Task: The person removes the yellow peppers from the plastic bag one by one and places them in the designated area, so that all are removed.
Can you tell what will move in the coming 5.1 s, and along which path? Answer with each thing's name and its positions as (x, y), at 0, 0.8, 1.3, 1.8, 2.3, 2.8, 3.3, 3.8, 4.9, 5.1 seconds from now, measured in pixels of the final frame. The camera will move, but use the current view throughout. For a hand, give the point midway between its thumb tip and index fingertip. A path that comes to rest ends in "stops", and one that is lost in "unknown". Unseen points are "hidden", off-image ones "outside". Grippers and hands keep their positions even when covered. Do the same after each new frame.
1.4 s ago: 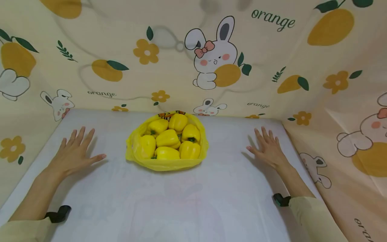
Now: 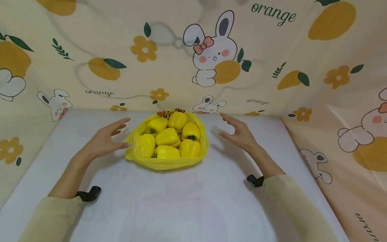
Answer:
yellow bell pepper: (191, 132) (191, 132) (191, 132) (191, 130) (190, 131) (185, 131) (188, 125) (194, 122) (221, 118) (223, 118)
left hand: (135, 131) (147, 131) (149, 134) (149, 136) (146, 136) (140, 135) (139, 134) (136, 133) (138, 136) (139, 138)
right hand: (223, 123) (205, 125) (198, 126) (196, 128) (193, 129) (189, 130) (192, 123) (199, 119) (224, 115) (227, 115)

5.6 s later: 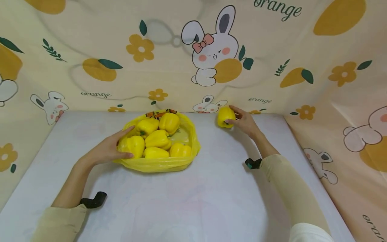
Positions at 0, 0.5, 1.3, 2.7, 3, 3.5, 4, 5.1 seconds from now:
right hand: (231, 112) (233, 112) (236, 111) (215, 121) (207, 128) (193, 137) (183, 147) (179, 154)

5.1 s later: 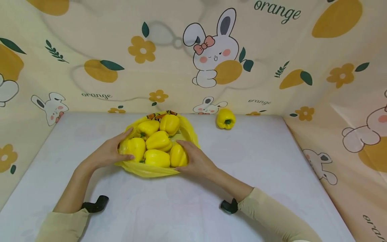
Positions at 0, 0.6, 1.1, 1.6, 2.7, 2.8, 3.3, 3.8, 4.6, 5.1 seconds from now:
yellow bell pepper: (178, 155) (180, 154) (184, 146) (195, 132) (226, 107) (229, 106) (240, 105) (243, 108) (244, 117) (242, 119)
right hand: (179, 155) (180, 153) (185, 144) (196, 130) (228, 103) (231, 102) (242, 102) (246, 105) (248, 114) (248, 116)

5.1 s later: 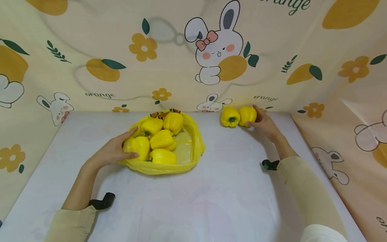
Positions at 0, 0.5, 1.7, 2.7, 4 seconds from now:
right hand: (253, 114) (253, 114) (239, 106) (203, 113) (179, 120)

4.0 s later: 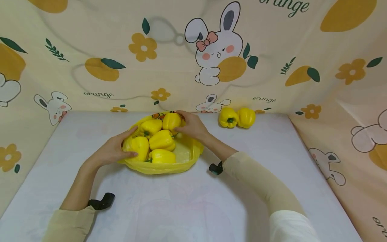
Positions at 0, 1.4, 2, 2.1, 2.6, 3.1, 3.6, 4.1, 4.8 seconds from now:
yellow bell pepper: (172, 123) (179, 119) (193, 112) (197, 111) (215, 110) (229, 106) (243, 107) (258, 108) (267, 114)
right hand: (178, 120) (184, 116) (199, 111) (202, 111) (222, 108) (235, 104) (250, 106) (264, 107) (274, 112)

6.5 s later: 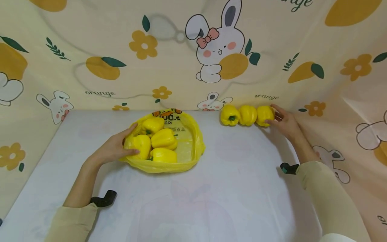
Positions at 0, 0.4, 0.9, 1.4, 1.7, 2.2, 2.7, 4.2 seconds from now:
right hand: (271, 112) (272, 109) (258, 108) (240, 109) (228, 111) (207, 116) (191, 123) (166, 138)

